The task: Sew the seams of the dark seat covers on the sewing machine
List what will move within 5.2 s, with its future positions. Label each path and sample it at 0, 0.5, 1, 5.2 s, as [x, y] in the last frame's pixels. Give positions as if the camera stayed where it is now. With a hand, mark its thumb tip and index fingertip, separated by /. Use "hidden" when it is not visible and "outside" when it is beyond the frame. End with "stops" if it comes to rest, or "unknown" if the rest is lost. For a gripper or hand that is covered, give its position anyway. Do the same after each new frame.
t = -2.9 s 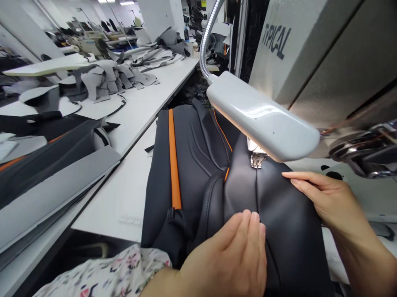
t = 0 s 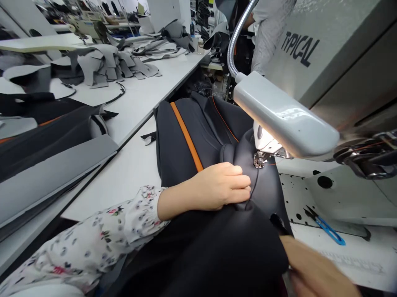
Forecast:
dark seat cover with orange stripe: [217, 206] [220, 199] [227, 190] [230, 168]
left hand: [241, 192]/[246, 192] [238, 192]/[247, 197] [239, 180]/[255, 187] [250, 211]/[264, 217]
right hand: [286, 262]/[273, 241] [284, 214]/[264, 194] [283, 189]/[268, 172] unknown

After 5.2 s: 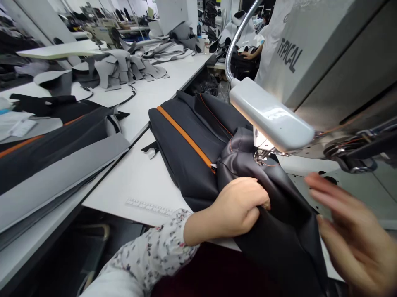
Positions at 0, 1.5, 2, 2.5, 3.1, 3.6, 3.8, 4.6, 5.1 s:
dark seat cover with orange stripe: [231, 165] [229, 159] [226, 156] [220, 155] [217, 155] [216, 155] [214, 155] [217, 154] [219, 156]
left hand: [249, 205]/[262, 211] [252, 185]/[250, 184] [257, 180]/[250, 181] [251, 178]/[245, 181] [245, 189]/[255, 179] [245, 187]/[247, 193] [246, 187]/[245, 190] [244, 180]/[246, 182] [262, 179]/[256, 181]

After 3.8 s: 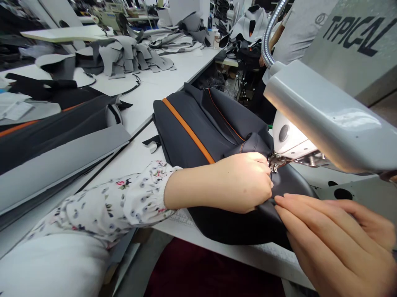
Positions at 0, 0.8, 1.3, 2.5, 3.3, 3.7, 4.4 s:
dark seat cover with orange stripe: [223, 157] [226, 156] [228, 158] [207, 182] [208, 200] [212, 200] [206, 208]
left hand: [257, 196]/[256, 199] [256, 189]/[258, 191] [279, 191]/[269, 191] [287, 202]/[267, 193] [253, 176]/[270, 190] [264, 187]/[268, 188] [271, 187]/[275, 186]
right hand: [296, 247]/[273, 213] [300, 211]/[276, 207] [300, 202]/[281, 193] [232, 262]/[227, 252] [294, 198]/[275, 180] [299, 193]/[276, 176] [304, 181]/[279, 169]

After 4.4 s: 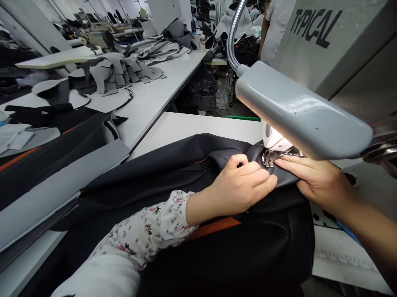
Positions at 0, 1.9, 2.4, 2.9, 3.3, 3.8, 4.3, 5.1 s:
dark seat cover with orange stripe: [208, 210] [197, 214] [206, 209] [202, 207] [204, 209] [206, 207] [203, 207] [208, 201]
left hand: [268, 182]/[273, 180] [294, 212]/[275, 182] [291, 206]/[281, 185] [285, 202]/[280, 185] [280, 202]/[280, 185] [279, 207]/[276, 186] [283, 222]/[274, 186] [275, 196]/[279, 181]

